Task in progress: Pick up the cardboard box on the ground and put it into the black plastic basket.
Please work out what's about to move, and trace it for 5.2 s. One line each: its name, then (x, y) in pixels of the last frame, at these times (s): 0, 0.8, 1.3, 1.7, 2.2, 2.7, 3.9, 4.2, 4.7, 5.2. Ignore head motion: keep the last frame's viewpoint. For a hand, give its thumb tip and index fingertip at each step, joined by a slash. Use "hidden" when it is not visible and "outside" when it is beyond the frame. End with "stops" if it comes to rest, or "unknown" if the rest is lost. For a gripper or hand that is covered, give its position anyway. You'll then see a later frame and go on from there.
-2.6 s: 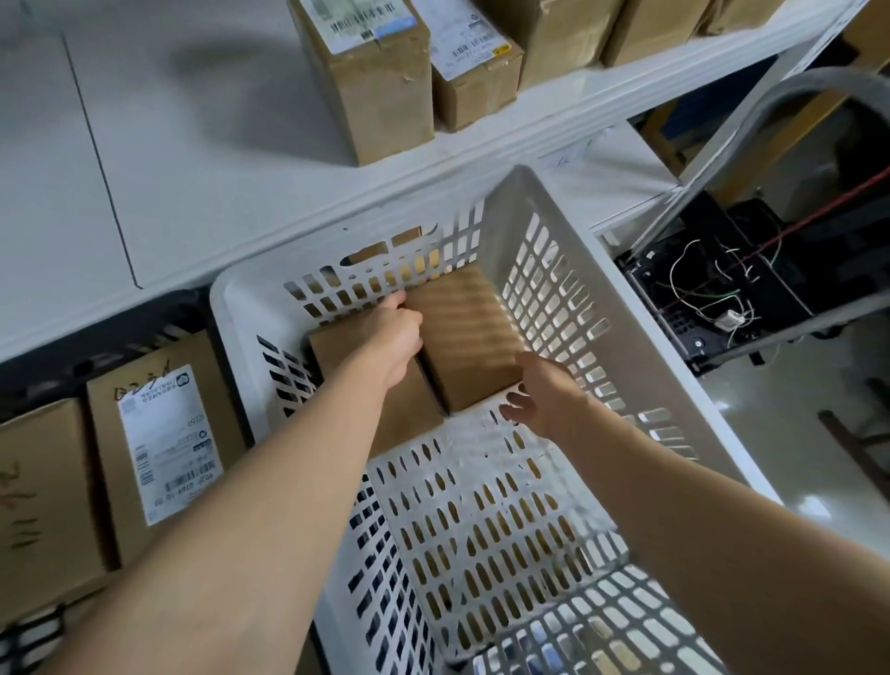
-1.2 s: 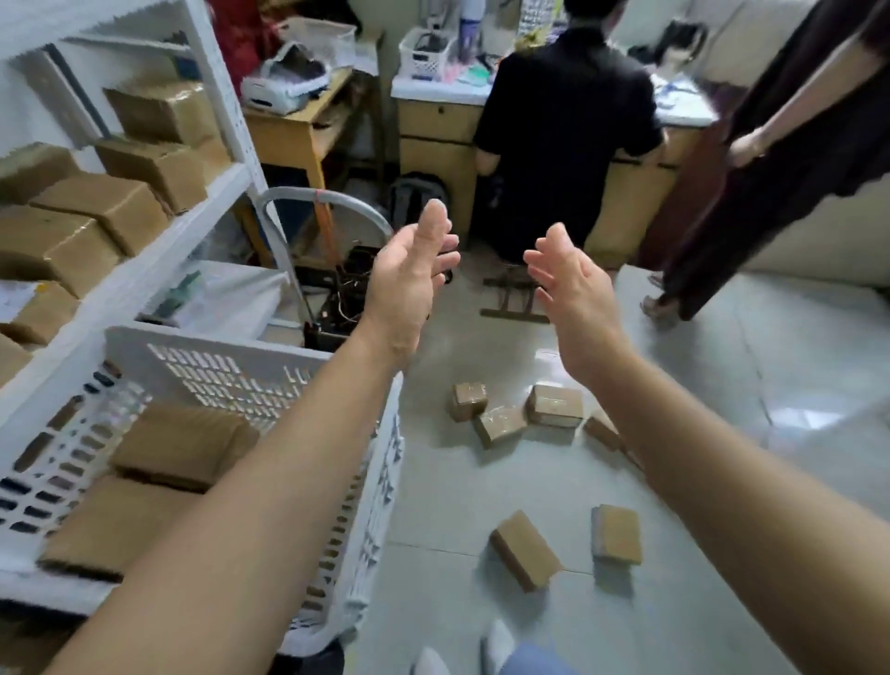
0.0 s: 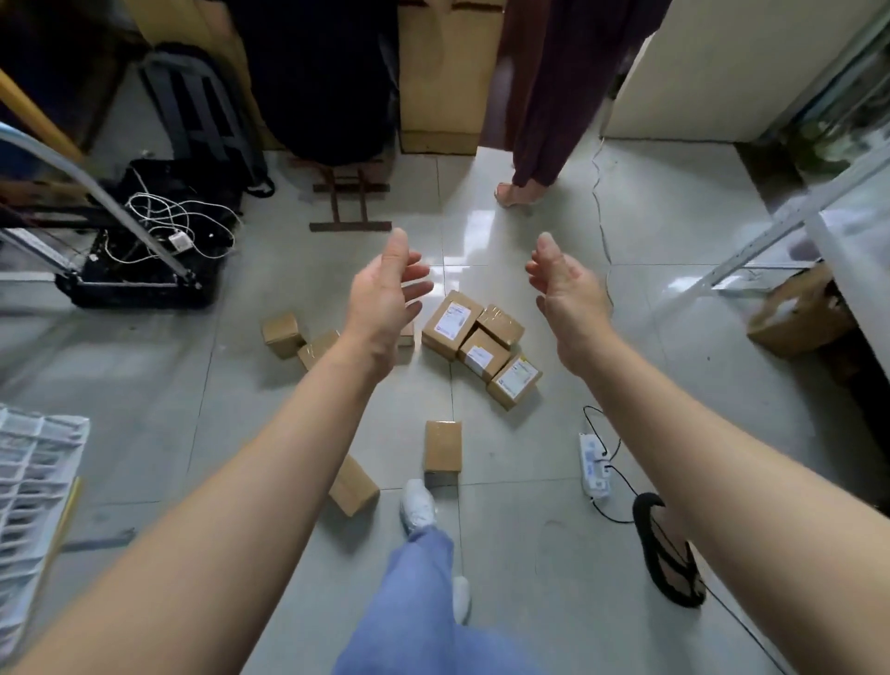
wide cardboard box with large shipping label: (452, 323) (452, 323) (452, 324) (448, 320) (429, 282) (373, 202) (49, 403) outside outside outside
left hand: (397, 232)/(424, 260) (419, 244)/(433, 253) (432, 322)/(436, 325) (434, 323)/(441, 326) (398, 263)/(407, 271) (303, 172)/(321, 194) outside outside outside outside
right hand: (538, 233)/(520, 272) (459, 215)/(460, 229) (456, 290)/(466, 296) (453, 293)/(465, 298) (445, 247)/(452, 259) (408, 141)/(414, 169) (65, 255)/(98, 283) outside outside outside

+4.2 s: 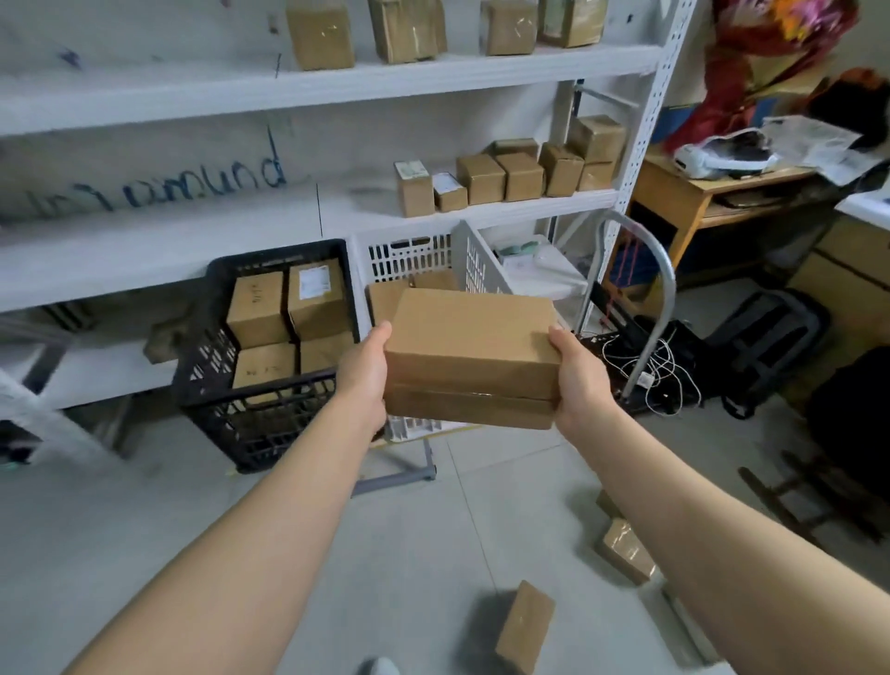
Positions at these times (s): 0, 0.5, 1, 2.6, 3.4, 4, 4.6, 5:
wide cardboard box with large shipping label: (471, 356) (391, 265) (416, 260) (398, 326) stops
left hand: (388, 322)/(391, 336) (344, 256)/(348, 262) (384, 252)/(386, 259) (394, 283)/(401, 284) (508, 242)/(514, 255) (653, 438)/(640, 449) (613, 576)/(597, 578) (559, 599)/(550, 593)
right hand: (546, 327)/(538, 336) (463, 257)/(468, 269) (466, 255)/(495, 267) (437, 310)/(436, 311) (546, 256)/(529, 283) (715, 531)/(673, 540) (633, 674)/(602, 673) (562, 671)/outside

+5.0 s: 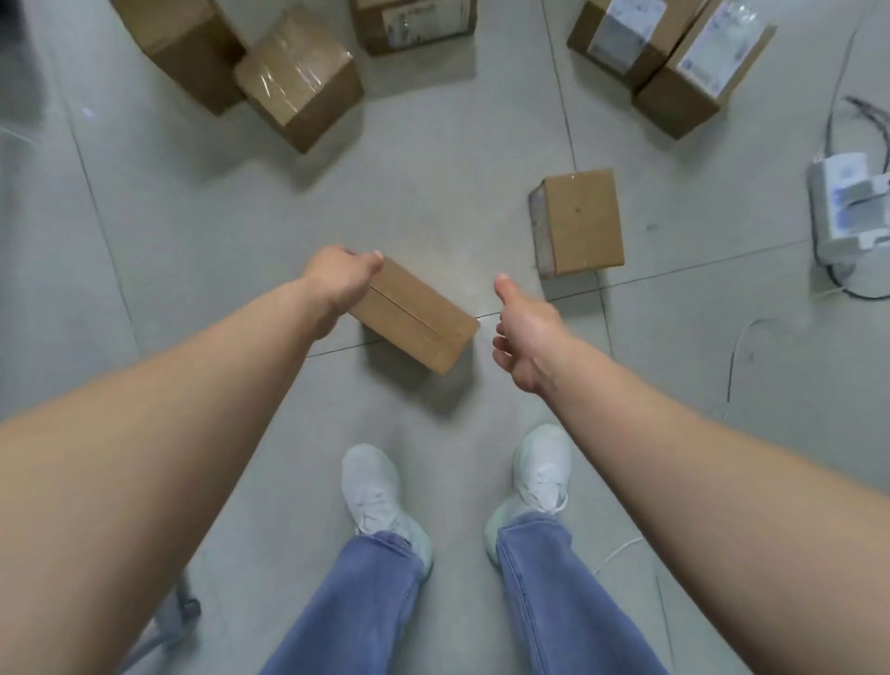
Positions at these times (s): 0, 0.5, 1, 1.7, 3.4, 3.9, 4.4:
cardboard box marked 2616: (414, 315) (426, 310) outside hidden hidden hidden hidden
right hand: (497, 278)/(496, 309) (481, 272)/(472, 294) unknown

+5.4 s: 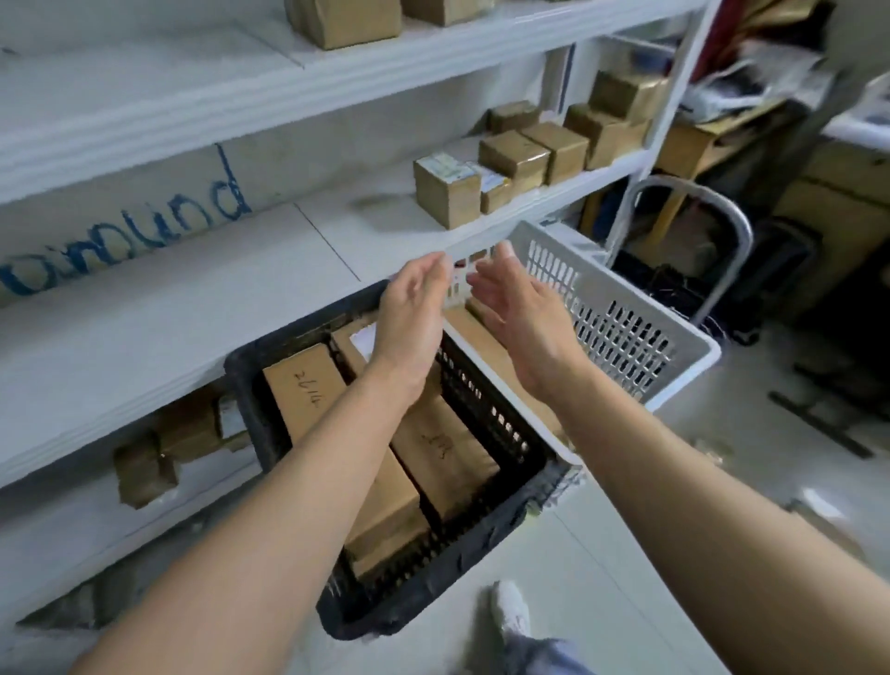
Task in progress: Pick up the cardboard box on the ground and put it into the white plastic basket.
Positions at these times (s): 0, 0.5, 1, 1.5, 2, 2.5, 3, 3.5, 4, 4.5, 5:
cardboard box marked 2613: (802, 543) (802, 543) (802, 543) (802, 543) (802, 543) (802, 543) (806, 543) outside outside outside outside
left hand: (446, 255)/(452, 253) outside outside outside outside (863, 483)/(861, 496) (804, 505)/(790, 516) outside outside outside outside
right hand: (497, 247)/(472, 267) outside outside outside outside outside (868, 551)/(847, 557) outside outside outside outside

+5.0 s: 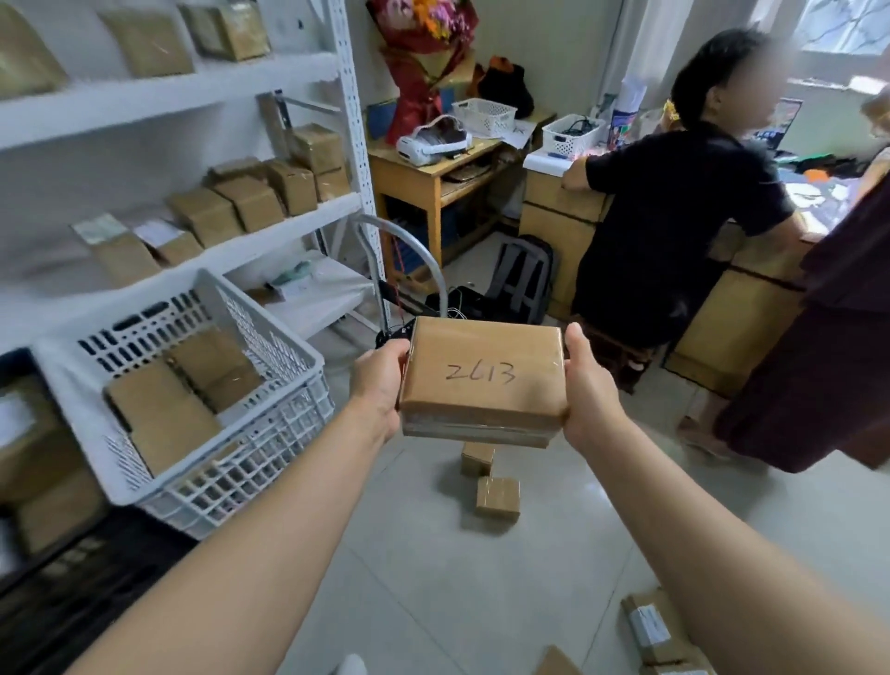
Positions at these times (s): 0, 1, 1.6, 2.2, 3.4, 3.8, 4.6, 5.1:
cardboard box marked 2613: (484, 379) outside outside outside outside (2, 496) (2, 496) hidden
left hand: (413, 348)/(415, 356) outside outside outside outside outside (291, 351)/(310, 374) (650, 445)/(664, 479)
right hand: (571, 325)/(545, 361) (11, 348)/(38, 371) outside/(15, 371) (2, 420)/(60, 424) (36, 509)/(33, 515) outside (378, 392)/(369, 410) (783, 576)/(730, 580)

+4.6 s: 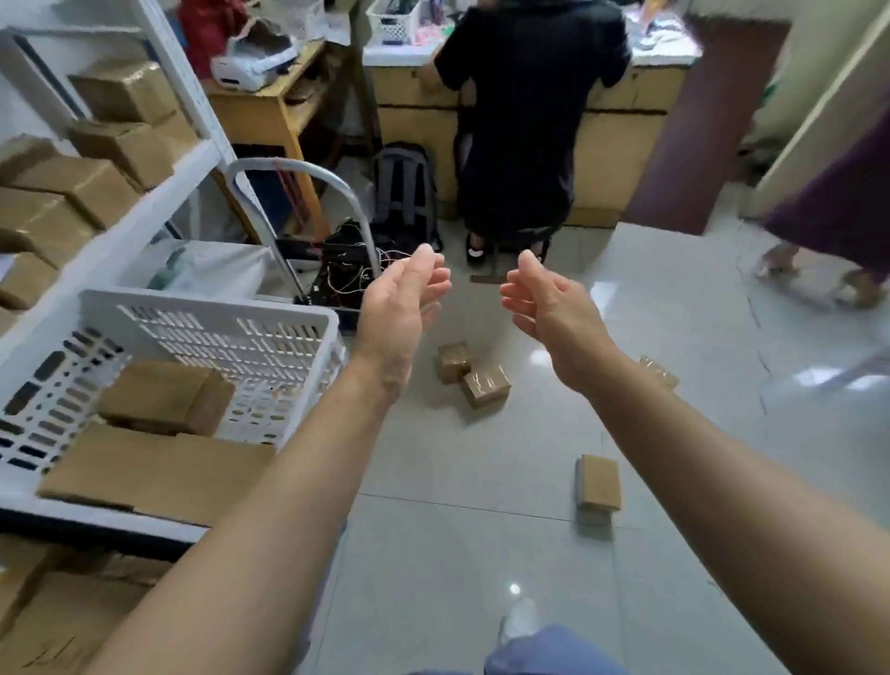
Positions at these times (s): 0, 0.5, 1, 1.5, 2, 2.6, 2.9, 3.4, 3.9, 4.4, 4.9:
small cardboard box with small barcode label: hidden (636, 399) (636, 399) (636, 399) (636, 399) (635, 397) (636, 396) (671, 320) (732, 191) (722, 153) (468, 170)
left hand: (426, 249)/(451, 266) (732, 193)/(743, 216) (758, 168)/(761, 190) (752, 236)/(756, 250) (665, 324)/(662, 335) (631, 374)/(617, 381) (628, 374)/(627, 383) (658, 290)/(650, 310) (701, 157)/(706, 178) (674, 111)/(674, 144) (375, 133)/(410, 167)
right hand: (520, 253)/(502, 283) (835, 236)/(796, 264) (827, 221)/(793, 244) (810, 268)/(788, 285) (714, 352)/(695, 366) (662, 388)/(652, 399) (660, 390)/(647, 400) (706, 309)/(691, 318) (791, 170)/(766, 190) (791, 105)/(746, 136) (522, 82)/(500, 133)

